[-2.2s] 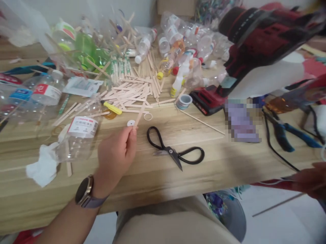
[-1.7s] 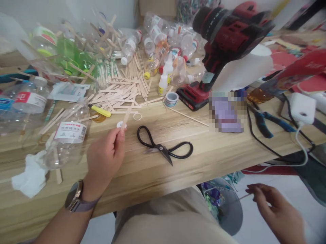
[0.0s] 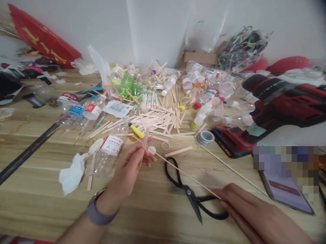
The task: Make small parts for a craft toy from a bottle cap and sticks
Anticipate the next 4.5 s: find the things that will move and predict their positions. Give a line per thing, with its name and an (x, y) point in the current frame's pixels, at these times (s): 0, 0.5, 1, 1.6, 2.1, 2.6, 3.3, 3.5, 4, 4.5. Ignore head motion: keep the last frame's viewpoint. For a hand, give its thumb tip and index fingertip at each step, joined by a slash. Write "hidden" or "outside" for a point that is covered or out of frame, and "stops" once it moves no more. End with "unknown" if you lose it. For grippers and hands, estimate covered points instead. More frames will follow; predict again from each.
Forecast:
flat wooden craft stick: (144, 146) (151, 152) (162, 159) (165, 165) (165, 165) (166, 166) (168, 169) (171, 169) (167, 168) (168, 168)
long thin bamboo skewer: (196, 182) (211, 186) (219, 185) (238, 214) (232, 214) (233, 216) (228, 222) (221, 226) (229, 206) (243, 198)
left hand: (144, 149)/(147, 156) (152, 155)/(155, 160) (157, 161)/(158, 168) (164, 168)/(167, 175) (164, 170)/(165, 177) (164, 169)/(165, 175) (164, 178)/(166, 172) (166, 182)/(169, 173) (166, 180)/(166, 174) (167, 179)/(167, 181)
right hand: (229, 202)/(212, 194) (244, 204)/(232, 197) (258, 202)/(242, 195) (187, 182)/(179, 178) (181, 181)/(178, 176) (181, 182)/(179, 177) (180, 181)/(175, 182) (176, 180)/(178, 197) (179, 175)/(179, 184) (183, 180)/(176, 178)

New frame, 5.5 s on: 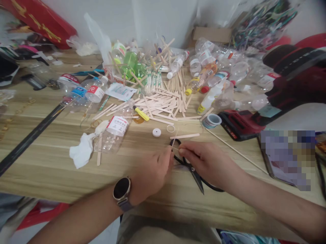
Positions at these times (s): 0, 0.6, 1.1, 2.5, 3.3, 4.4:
flat wooden craft stick: (172, 147) (174, 147) (177, 150) (184, 151) (185, 156) (189, 168)
long thin bamboo skewer: (244, 169) (247, 171) (245, 174) (260, 186) (261, 187) (268, 191)
left hand: (172, 155)/(172, 152) (174, 152)/(173, 155) (177, 162)/(178, 156) (187, 161)/(187, 159) (180, 168)/(188, 153) (192, 175)/(195, 176)
right hand: (182, 150)/(187, 161) (188, 154)/(182, 155) (178, 153)/(188, 166) (201, 159)/(189, 161) (185, 159)/(188, 169) (226, 191)/(204, 174)

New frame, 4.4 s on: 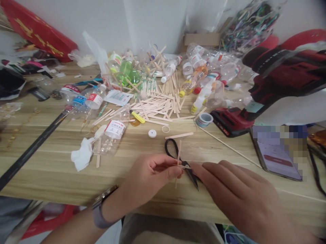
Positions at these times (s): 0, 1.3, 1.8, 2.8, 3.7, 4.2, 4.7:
flat wooden craft stick: (178, 163) (189, 183) (213, 115) (169, 160) (172, 164) (173, 163) (172, 161)
long thin bamboo skewer: (244, 178) (259, 178) (204, 186) (155, 183) (155, 189) (151, 195) (150, 192)
left hand: (180, 169)/(184, 170) (183, 185)/(184, 182) (171, 147)/(175, 143) (168, 163)/(170, 177) (169, 170)/(165, 190) (178, 177)/(173, 177) (175, 183)/(171, 175)
right hand: (210, 181)/(192, 168) (205, 179)/(193, 188) (199, 121)/(196, 129) (180, 167)/(167, 159) (185, 166)/(174, 163) (189, 178)/(183, 176) (183, 180)/(181, 177)

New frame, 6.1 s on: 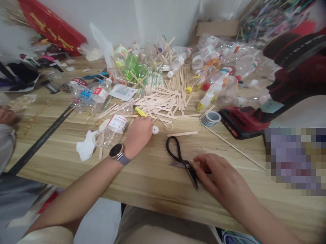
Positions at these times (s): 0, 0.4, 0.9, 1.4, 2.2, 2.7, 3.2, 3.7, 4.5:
flat wooden craft stick: (182, 134) (182, 134) (186, 136) (183, 148) (186, 146) (184, 159) (182, 158) (181, 158) (179, 157)
black scissors: (188, 165) (189, 165) (219, 143) (220, 144) (227, 135) (200, 156) (195, 154) (193, 154) (186, 149)
left hand: (151, 122)/(151, 125) (160, 126)/(160, 128) (175, 137)/(175, 142) (167, 147)/(170, 152) (171, 143)/(173, 148) (172, 158)/(173, 160) (169, 159)/(172, 162) (168, 159)/(169, 163) (166, 181)/(169, 177)
right hand: (196, 166)/(194, 164) (185, 168)/(189, 167) (211, 146)/(209, 154) (214, 144)/(216, 158) (221, 138)/(226, 155) (197, 157)/(199, 159) (191, 157)/(195, 158) (195, 154)/(193, 156) (193, 152)/(184, 155)

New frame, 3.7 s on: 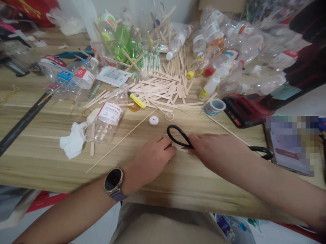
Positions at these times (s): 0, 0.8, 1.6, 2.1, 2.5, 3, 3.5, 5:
black scissors: (204, 146) (198, 139) (198, 147) (202, 149) (202, 149) (197, 147) (218, 165) (218, 171)
left hand: (171, 152)/(172, 156) (169, 175)/(172, 170) (149, 170)/(151, 172) (139, 152)/(137, 161) (134, 148)/(132, 158) (148, 146)/(150, 148) unknown
right hand: (198, 144)/(196, 147) (198, 144)/(188, 147) (199, 152)/(186, 157) (200, 153)/(186, 152) (199, 154)/(183, 152) (195, 150)/(190, 149) (207, 155)/(197, 158) (202, 158)/(195, 166)

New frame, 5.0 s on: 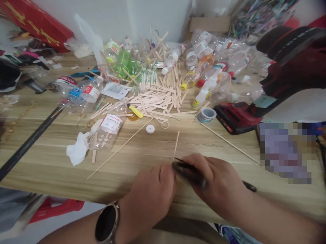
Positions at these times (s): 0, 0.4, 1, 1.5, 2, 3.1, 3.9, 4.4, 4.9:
flat wooden craft stick: (174, 156) (174, 157) (173, 160) (174, 157) (185, 162) (188, 165) (182, 147) (183, 156) (182, 158)
black scissors: (201, 175) (203, 175) (197, 167) (197, 165) (205, 167) (204, 169) (218, 164) (206, 183) (205, 182)
left hand: (167, 174)/(172, 178) (167, 174)/(171, 177) (163, 175)/(169, 178) (169, 170)/(171, 172) (185, 161)/(183, 183) (186, 161)/(178, 183) (177, 152)/(179, 163) (179, 163)/(177, 176) (179, 166)/(176, 177)
right hand: (188, 163)/(184, 170) (190, 163)/(187, 169) (184, 164)/(187, 175) (181, 160)/(189, 171) (190, 163)/(194, 172) (187, 163)/(193, 176) (198, 160)/(200, 169) (193, 171)/(188, 168) (194, 170)/(187, 169)

